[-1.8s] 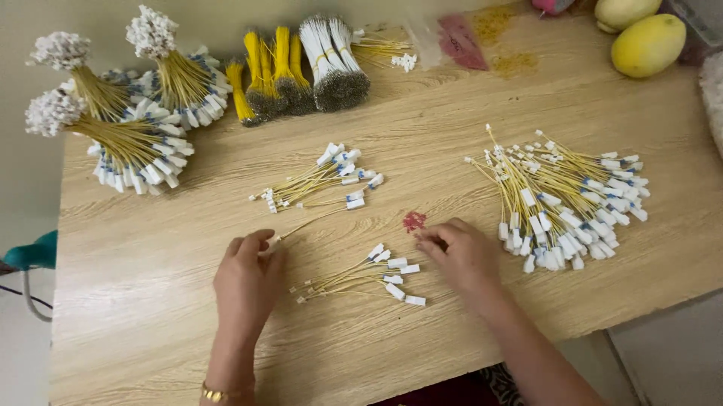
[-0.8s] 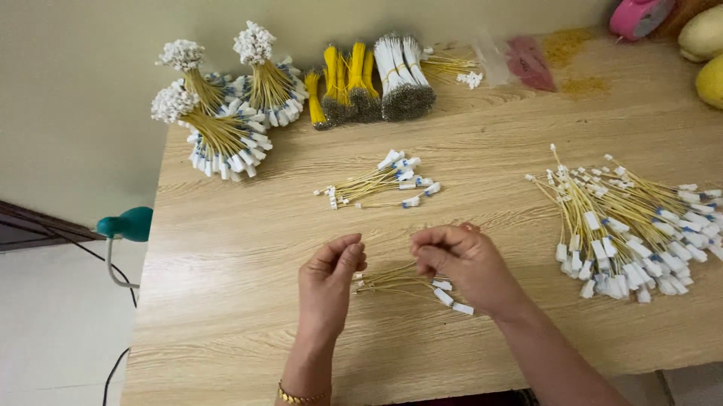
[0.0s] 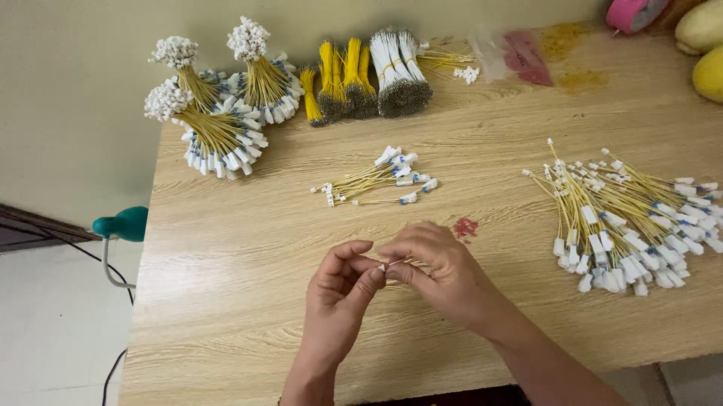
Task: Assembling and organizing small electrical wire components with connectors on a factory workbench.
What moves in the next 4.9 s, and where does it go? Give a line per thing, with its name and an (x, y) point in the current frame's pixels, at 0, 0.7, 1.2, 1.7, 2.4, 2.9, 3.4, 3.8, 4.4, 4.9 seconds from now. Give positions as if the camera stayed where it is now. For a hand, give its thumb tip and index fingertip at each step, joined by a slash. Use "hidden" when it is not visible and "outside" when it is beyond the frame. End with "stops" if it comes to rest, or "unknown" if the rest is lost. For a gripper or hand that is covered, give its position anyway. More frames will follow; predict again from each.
yellow wire with white connectors: (384, 203) (384, 203) (384, 203) (384, 203) (382, 208) (384, 185) (365, 229) (354, 257) (360, 255) (364, 264)
left hand: (378, 272)/(370, 246) (377, 277)/(369, 246) (367, 272)/(363, 249) (351, 223)/(349, 213) (356, 207)/(354, 206) (358, 196)/(362, 198) (340, 241)/(340, 233) (342, 262)/(345, 250) (351, 261)/(346, 247) (358, 268)/(351, 248)
right hand: (386, 274)/(383, 259) (396, 280)/(388, 275) (405, 261)/(404, 256) (464, 249)/(468, 244) (475, 239)/(475, 233) (453, 248)/(446, 244) (400, 254)/(392, 247) (362, 262)/(366, 254) (370, 269)/(365, 259) (371, 271)/(365, 262)

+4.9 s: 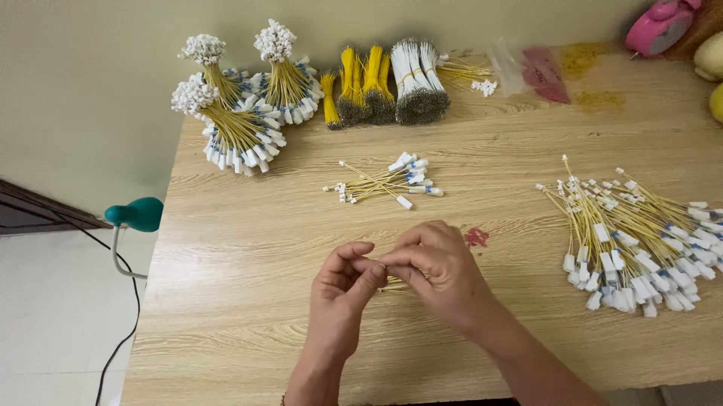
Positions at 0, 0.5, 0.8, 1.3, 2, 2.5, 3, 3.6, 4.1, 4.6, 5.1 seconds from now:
yellow wire with white connectors: (375, 183) (375, 183) (375, 183) (375, 183) (377, 185) (386, 210) (381, 251) (388, 265) stops
left hand: (376, 269)/(370, 249) (374, 277)/(370, 251) (377, 282)/(375, 259) (343, 255)/(339, 241) (345, 173)/(345, 169) (363, 222)/(365, 205) (358, 241)/(361, 237) (377, 266)/(371, 250) (383, 272)/(379, 252) stops
right hand: (390, 273)/(386, 263) (391, 278)/(386, 271) (393, 280)/(387, 275) (484, 262)/(485, 255) (490, 267)/(494, 264) (447, 254)/(442, 253) (404, 258)/(400, 252) (394, 268)/(388, 258) (394, 277)/(395, 270) (397, 274)/(396, 269) (397, 270)/(393, 265)

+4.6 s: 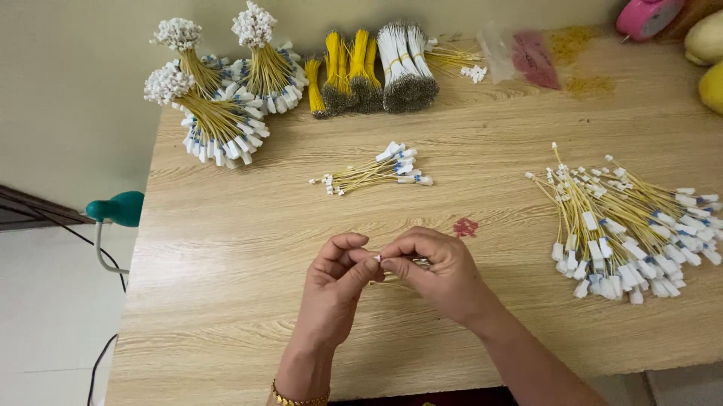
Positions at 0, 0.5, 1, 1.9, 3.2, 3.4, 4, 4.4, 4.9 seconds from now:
yellow wire with white connectors: (383, 261) (382, 257) (388, 263) (365, 272) (390, 241) stops
yellow wire with white connectors: hidden hidden hidden hidden (370, 181) (367, 178) (388, 226) (383, 245) (385, 254)
left hand: (372, 261)/(366, 241) (370, 259)/(366, 242) (377, 264)/(372, 243) (353, 273)/(353, 254) (345, 186)/(340, 186) (344, 186)/(340, 186) (358, 233)/(361, 225) (365, 251)/(368, 242) (372, 261)/(365, 247)
right hand: (387, 264)/(386, 259) (386, 260)/(382, 255) (393, 267)/(390, 262) (370, 278)/(365, 273) (467, 239)/(473, 238) (476, 242)/(480, 238) (410, 244)/(406, 236) (390, 257)/(387, 250) (386, 261)/(383, 250)

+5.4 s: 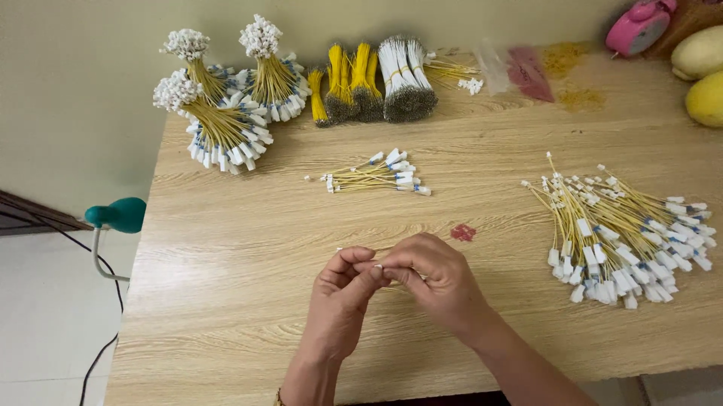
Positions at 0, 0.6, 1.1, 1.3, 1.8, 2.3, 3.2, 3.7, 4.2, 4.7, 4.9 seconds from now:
yellow wire with white connectors: hidden hidden hidden hidden (357, 170) (356, 171) (388, 228) (378, 255) stops
left hand: (374, 270)/(371, 254) (372, 276)/(367, 257) (343, 273)/(343, 260) (330, 227)/(327, 216) (342, 188)/(336, 169) (331, 191)/(326, 180) (353, 238)/(356, 228) (360, 251)/(362, 244) (363, 259)/(357, 244) stops
right hand: (384, 272)/(383, 265) (388, 277)/(381, 273) (431, 252)/(430, 250) (471, 247)/(478, 244) (459, 237)/(464, 234) (477, 237)/(481, 239) (424, 248)/(419, 243) (405, 258)/(397, 256) (393, 261)/(387, 257) stops

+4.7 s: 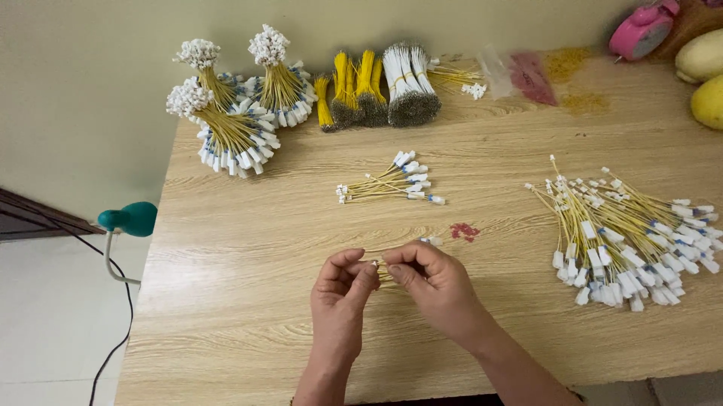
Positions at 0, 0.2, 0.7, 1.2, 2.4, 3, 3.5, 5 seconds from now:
yellow wire with white connectors: hidden hidden hidden hidden (384, 194) (383, 197) (362, 204) (392, 258)
left hand: (371, 270)/(363, 254) (370, 270)/(363, 255) (374, 275)/(368, 257) (374, 277)/(367, 255) (357, 191)/(354, 192) (358, 190)/(351, 190) (329, 204)/(328, 201) (357, 277)/(362, 269)
right hand: (391, 270)/(386, 264) (389, 268)/(387, 262) (385, 274)/(385, 264) (385, 281)/(384, 276) (495, 253)/(498, 250) (480, 246)/(488, 244) (490, 242)/(481, 236) (413, 272)/(410, 277)

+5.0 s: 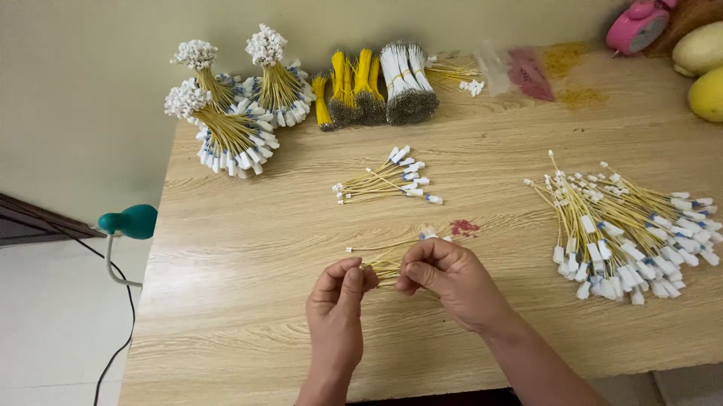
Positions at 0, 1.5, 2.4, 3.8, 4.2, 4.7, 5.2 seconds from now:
yellow wire with white connectors: (390, 253) (389, 285) (366, 279) hidden hidden hidden hidden
yellow wire with white connectors: hidden hidden hidden (379, 184) (378, 176) (358, 192) (362, 222)
left hand: (355, 272)/(360, 264) (382, 293)/(378, 270) (363, 287)/(359, 261) (350, 184)/(348, 185) (349, 175)/(345, 171) (320, 202)/(317, 195) (324, 249)/(325, 245)
right hand: (410, 267)/(407, 271) (389, 294)/(391, 287) (375, 284)/(367, 280) (481, 244)/(486, 238) (484, 240)/(486, 236) (463, 254)/(458, 243) (396, 270)/(391, 259)

